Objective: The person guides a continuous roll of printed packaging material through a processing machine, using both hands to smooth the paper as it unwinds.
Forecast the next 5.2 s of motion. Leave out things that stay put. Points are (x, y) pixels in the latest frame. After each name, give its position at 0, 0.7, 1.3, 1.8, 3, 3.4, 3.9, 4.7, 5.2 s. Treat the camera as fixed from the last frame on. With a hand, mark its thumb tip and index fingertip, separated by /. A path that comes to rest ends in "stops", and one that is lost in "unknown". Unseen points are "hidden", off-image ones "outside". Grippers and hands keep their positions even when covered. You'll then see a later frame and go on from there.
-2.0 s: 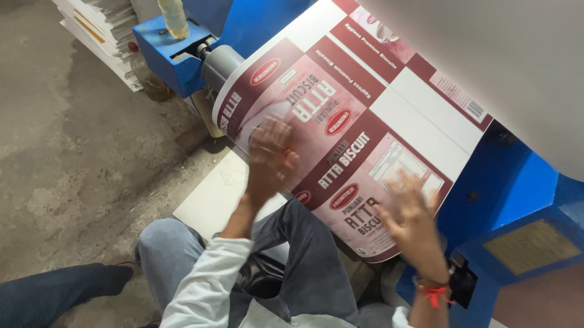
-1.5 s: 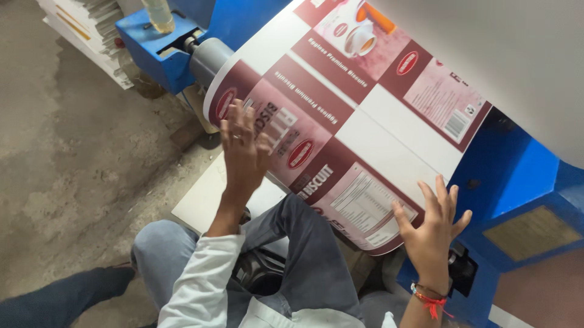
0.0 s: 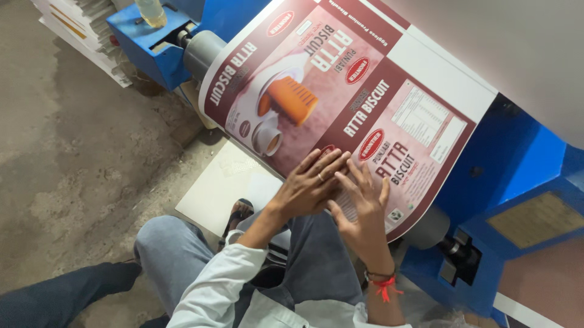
left hand: (337, 190)/(349, 162) (323, 166)/(328, 140) (317, 164)/(320, 137) (331, 186)/(341, 160) (331, 178)/(337, 152) (330, 177)/(332, 148) (286, 144)/(278, 116) (338, 192)/(347, 164) (302, 158)/(299, 128)
right hand: (333, 205)/(342, 173) (355, 200)/(370, 170) (357, 203)/(370, 173) (339, 207)/(347, 176) (337, 211)/(351, 174) (358, 205)/(375, 172) (385, 201)/(405, 173) (343, 214)/(358, 175) (388, 207)/(413, 176)

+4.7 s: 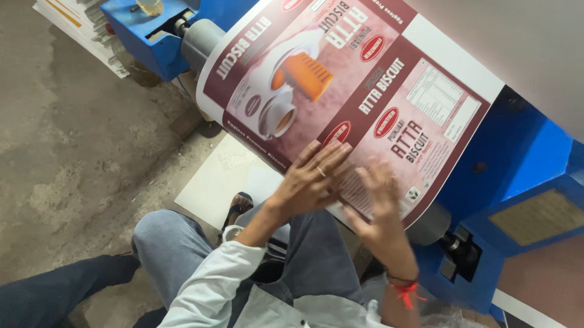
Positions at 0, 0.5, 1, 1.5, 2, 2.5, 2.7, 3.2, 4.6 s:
left hand: (339, 187)/(349, 159) (303, 152)/(301, 122) (278, 133)/(271, 103) (310, 155)/(313, 128) (323, 164)/(330, 139) (342, 183)/(353, 158) (311, 154)/(316, 127) (332, 175)/(341, 147) (277, 123)/(267, 93)
right hand: (344, 210)/(360, 170) (390, 202)/(416, 171) (395, 199)/(417, 170) (348, 204)/(380, 161) (330, 212)/(352, 167) (333, 210)/(348, 171) (348, 207)/(359, 171) (334, 215)/(341, 175) (383, 196)/(410, 164)

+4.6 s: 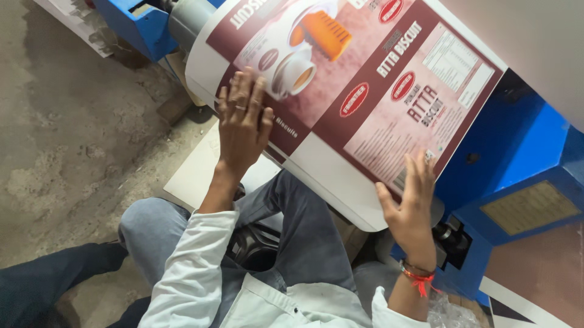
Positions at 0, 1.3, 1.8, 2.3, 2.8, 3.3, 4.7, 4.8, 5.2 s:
left hand: (272, 111)/(263, 80) (298, 140)/(298, 105) (281, 125)/(281, 96) (296, 140)/(302, 114) (325, 171)/(336, 145) (326, 167)/(328, 135) (287, 132)/(285, 103) (259, 116)/(245, 84) (307, 148)/(308, 117)
right hand: (378, 187)/(406, 155) (424, 180)/(438, 163) (392, 183)/(405, 158) (350, 197)/(357, 165) (334, 203)/(348, 166) (366, 185)/(397, 157) (380, 179)/(397, 155) (402, 175)/(416, 155) (355, 182)/(358, 153)

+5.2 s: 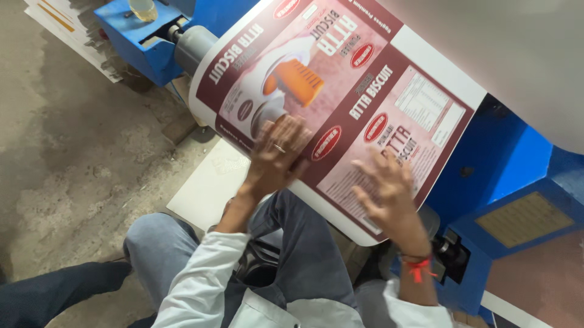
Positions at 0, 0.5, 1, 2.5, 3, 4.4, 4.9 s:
roll of printed biscuit packaging paper: (334, 111) (329, 102) (317, 91) (325, 114) (327, 111) stops
left hand: (307, 160)/(308, 130) outside outside (303, 115)/(290, 87) (324, 133)/(320, 108) (285, 106)/(276, 80) (316, 121)/(312, 95)
right hand: (354, 192)/(356, 164) (382, 154)/(380, 135) (244, 11)/(249, 5) (375, 172)/(386, 148) (365, 186)/(376, 157) (408, 161)/(405, 139) (384, 164)/(380, 143)

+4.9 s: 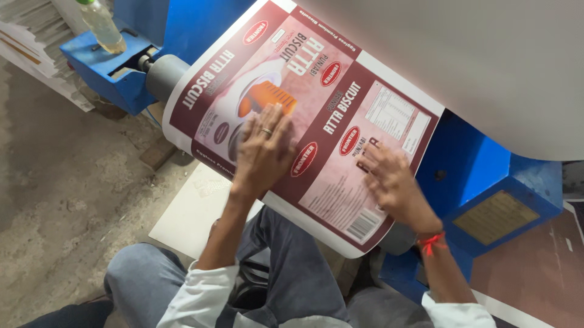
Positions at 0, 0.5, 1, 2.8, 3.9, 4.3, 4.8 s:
left hand: (294, 141)/(288, 116) (308, 160)/(307, 134) (322, 166)/(322, 141) (308, 164)/(300, 143) (327, 193)/(333, 167) (266, 138)/(258, 111) (275, 136)/(260, 109)
right hand: (364, 179)/(358, 158) (340, 185)/(332, 163) (342, 202)/(334, 177) (346, 204)/(347, 181) (319, 225)/(321, 202) (372, 211)/(370, 193) (365, 201)/(367, 180)

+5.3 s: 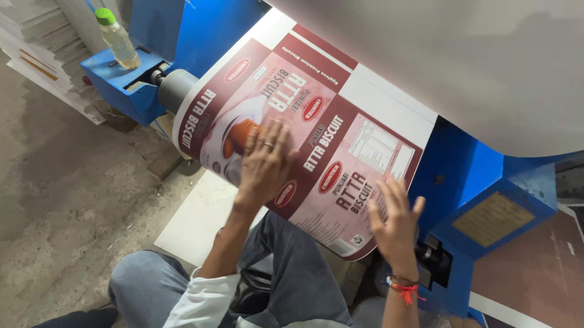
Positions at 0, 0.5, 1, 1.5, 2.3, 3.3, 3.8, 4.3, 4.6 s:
left hand: (298, 153)/(288, 128) (339, 185)/(336, 157) (334, 193)/(334, 165) (335, 190)/(334, 158) (272, 161)/(274, 145) (317, 169)/(306, 140) (314, 165)/(303, 134) (306, 157)/(291, 123) (315, 170)/(305, 135)
right hand: (372, 203)/(378, 182) (367, 201)/(369, 183) (343, 210)/(346, 180) (342, 212)/(342, 186) (359, 209)/(365, 183) (325, 221)/(334, 188) (338, 216)/(348, 187) (365, 212)/(370, 190) (355, 215)/(357, 191)

